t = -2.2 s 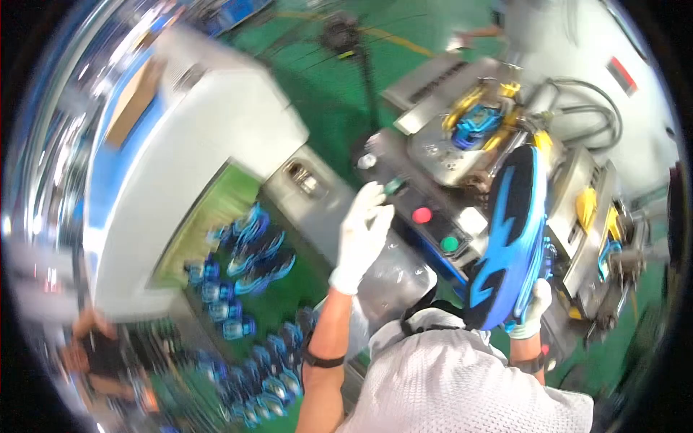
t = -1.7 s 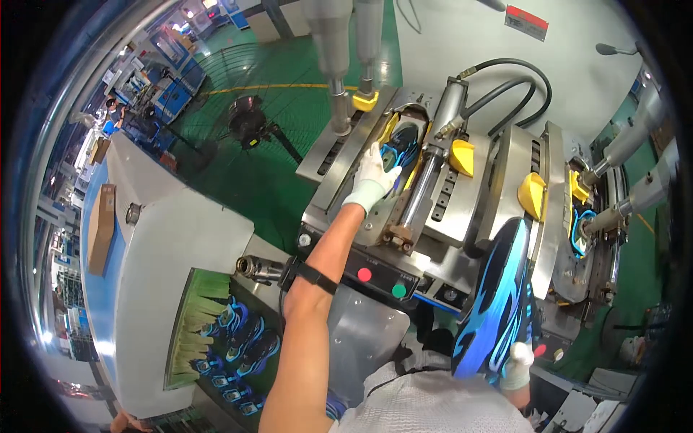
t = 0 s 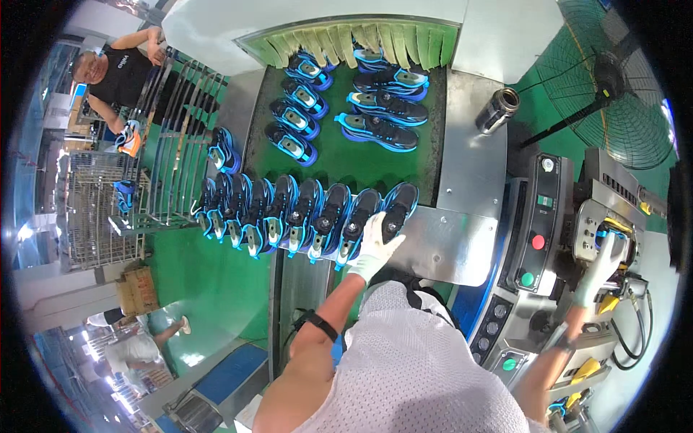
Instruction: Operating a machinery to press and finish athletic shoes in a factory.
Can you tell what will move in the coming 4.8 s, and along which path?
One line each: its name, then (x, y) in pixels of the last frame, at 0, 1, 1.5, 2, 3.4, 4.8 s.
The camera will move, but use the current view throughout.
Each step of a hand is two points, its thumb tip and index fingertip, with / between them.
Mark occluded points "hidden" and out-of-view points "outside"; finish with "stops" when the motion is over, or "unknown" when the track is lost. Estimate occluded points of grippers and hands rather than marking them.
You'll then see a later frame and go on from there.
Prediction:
black and blue athletic shoe: (612, 242) (637, 263) stops
black and blue athletic shoe: (395, 214) (401, 217) (401, 217) (401, 217) (401, 217) (437, 360)
black and blue athletic shoe: (563, 408) (563, 408) (563, 408) (542, 417) (428, 230) (416, 397)
black and blue athletic shoe: (291, 144) (308, 127) (520, 308) outside (550, 400) (545, 423)
left hand: (405, 235)/(389, 209) (286, 105)/(305, 122) (492, 288)/(490, 289) (537, 412)/(557, 400) (410, 251)/(405, 224) (409, 360)/(441, 347)
right hand: (611, 245)/(619, 245) (414, 234)/(437, 212) (457, 278)/(485, 277) outside/(437, 425) (525, 394)/(532, 404) (400, 391)/(410, 390)

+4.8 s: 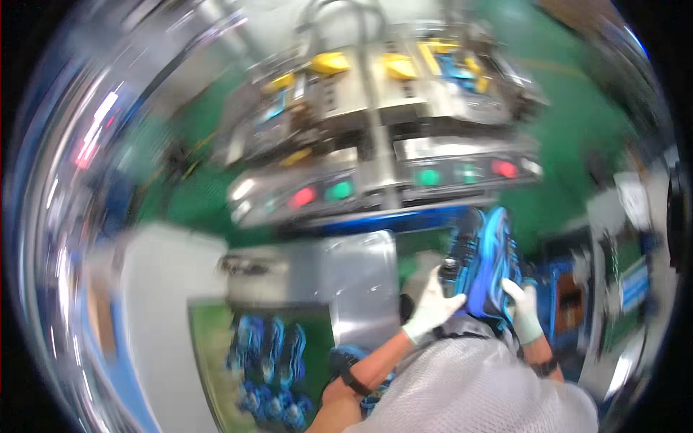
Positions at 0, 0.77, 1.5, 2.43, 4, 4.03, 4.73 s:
black and blue athletic shoe: (275, 105) (275, 105) (275, 105) (275, 105) (275, 105) (275, 105) (275, 129)
black and blue athletic shoe: (462, 254) (645, 236) hidden hidden hidden hidden hidden
black and blue athletic shoe: (498, 265) (635, 314) hidden hidden hidden hidden hidden
black and blue athletic shoe: (293, 355) (293, 355) (293, 355) (336, 327) (401, 155) (405, 156) (389, 130)
left hand: (464, 294)/(442, 264) (635, 250)/(640, 226) (248, 339)/(248, 340) (304, 335)/(291, 315) (269, 129)/(254, 124) (270, 129)/(255, 124) (255, 139)/(258, 144)
right hand: (504, 280)/(504, 264) (639, 309)/(634, 320) (477, 252)/(475, 238) (344, 292)/(335, 307) (435, 166)/(414, 155) (436, 168)/(418, 155) (412, 135)/(406, 125)

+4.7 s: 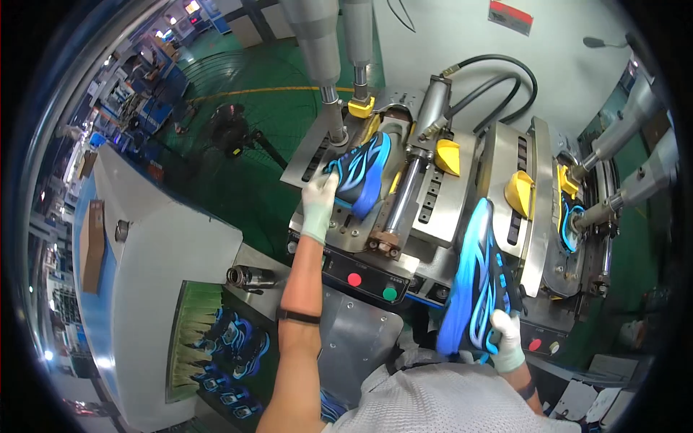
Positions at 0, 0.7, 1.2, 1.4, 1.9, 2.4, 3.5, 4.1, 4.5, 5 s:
black and blue athletic shoe: (360, 173) (323, 387) stops
black and blue athletic shoe: (476, 281) (388, 156) (376, 165) (369, 168) (369, 168) (369, 168) (368, 165) (368, 155) stops
left hand: (333, 175)/(333, 177) (325, 406)/(316, 408) (330, 409)/(313, 410) (310, 398)/(290, 397) (192, 91)/(174, 69) (225, 8)/outside (317, 364)/(301, 356) (339, 363)/(328, 350) (355, 382)/(343, 373) (285, 408)/(271, 408)
right hand: (492, 313)/(492, 284) (382, 159)/(398, 156) (372, 150)/(378, 150) (345, 117)/(367, 97) (281, 66)/(296, 42) (307, 89)/(320, 72) (352, 139)/(365, 121) (395, 316)/(388, 286) (410, 338)/(411, 312) (444, 339)/(445, 320)

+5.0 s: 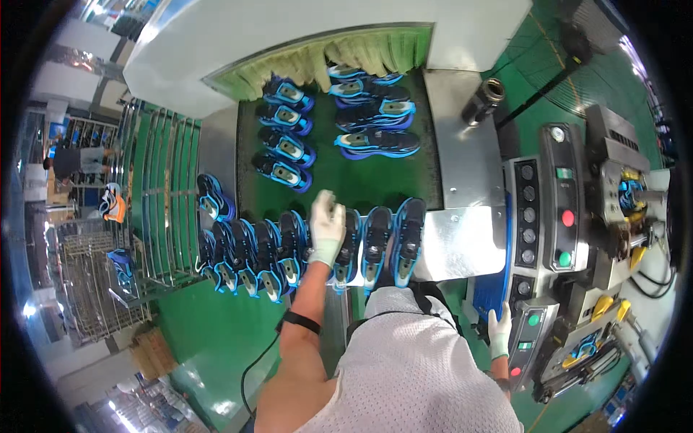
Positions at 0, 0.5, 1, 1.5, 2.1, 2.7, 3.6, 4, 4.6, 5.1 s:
black and blue athletic shoe: (407, 240) (407, 240) (407, 240) (407, 240) (407, 240) (407, 240) (406, 240) (403, 217) (465, 403) outside
black and blue athletic shoe: (585, 349) (585, 349) (585, 349) (585, 349) (586, 339) (461, 258) (444, 236) (446, 231) (440, 429) outside
black and blue athletic shoe: (281, 171) (278, 174) (445, 236) (539, 386) (533, 413) (577, 341) (595, 354) stops
left hand: (341, 209)/(325, 193) (261, 160)/(262, 163) (424, 190)/(429, 197) (583, 370)/(595, 366) (592, 338)/(596, 326) (447, 268)/(441, 237) (399, 271)/(384, 240) (405, 241)/(394, 224) (449, 400)/(467, 397) outside
right hand: (492, 311)/(505, 302) (477, 324)/(489, 316) (466, 287)/(493, 261) (522, 394)/(526, 383) (513, 422)/(516, 415) (580, 335)/(580, 338) (467, 283)/(493, 268) (440, 249)/(451, 247) (424, 424)/(423, 419) outside

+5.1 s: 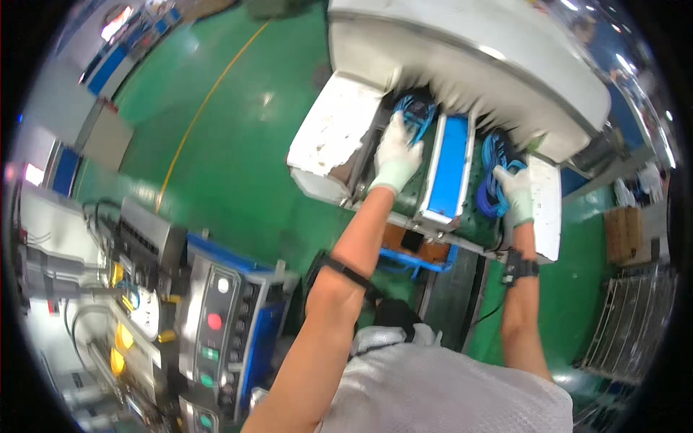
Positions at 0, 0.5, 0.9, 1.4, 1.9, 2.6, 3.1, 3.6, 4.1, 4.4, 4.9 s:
black and blue athletic shoe: (498, 173) (415, 153) hidden hidden hidden hidden hidden hidden hidden hidden hidden
black and blue athletic shoe: (136, 407) (136, 407) (136, 407) (136, 407) (136, 407) (136, 407) (145, 390) outside outside outside outside
black and blue athletic shoe: outside outside outside outside outside (173, 360) (187, 374) (150, 403) (150, 381) (161, 397) (140, 408)
left hand: (418, 148)/(396, 118) (290, 368)/(288, 362) outside outside outside (174, 432)/outside (153, 386)/(146, 396) outside outside (338, 427)/outside outside
right hand: (490, 167)/(501, 169) (322, 307)/(308, 293) (301, 335)/(292, 326) (292, 373)/(284, 363) outside (195, 353)/(192, 357) (205, 384)/(200, 369) (155, 400)/(154, 392) (148, 381)/(149, 378) (148, 391)/(151, 387) (208, 407)/(185, 408)

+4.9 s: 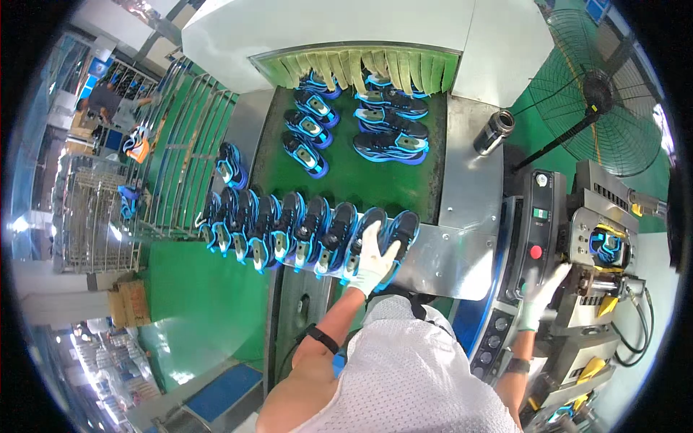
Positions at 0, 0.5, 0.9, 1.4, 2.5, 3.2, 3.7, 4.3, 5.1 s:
black and blue athletic shoe: (396, 245) (390, 245) (390, 245) (390, 245) (390, 245) (390, 245) (390, 245) (389, 249) (436, 393)
black and blue athletic shoe: (563, 412) (563, 412) (563, 412) (563, 412) (549, 390) (478, 307) (419, 250) (426, 253) (415, 428)
black and blue athletic shoe: (305, 155) (304, 158) (339, 174) (504, 349) outside (548, 387) (555, 401) stops
left hand: (393, 244)/(373, 222) (304, 154)/(298, 146) (319, 150)/(325, 155) (514, 325)/(512, 322) (557, 382)/(561, 378) (452, 291)/(457, 269) (404, 272)/(397, 246) (384, 277)/(373, 250) (416, 392)/(429, 382)
right hand: (535, 272)/(564, 263) (481, 324)/(507, 312) (424, 272)/(448, 257) (469, 355)/(503, 350) outside (553, 378)/(549, 383) (538, 370)/(551, 378) (402, 274)/(430, 265) (391, 428)/(399, 425)

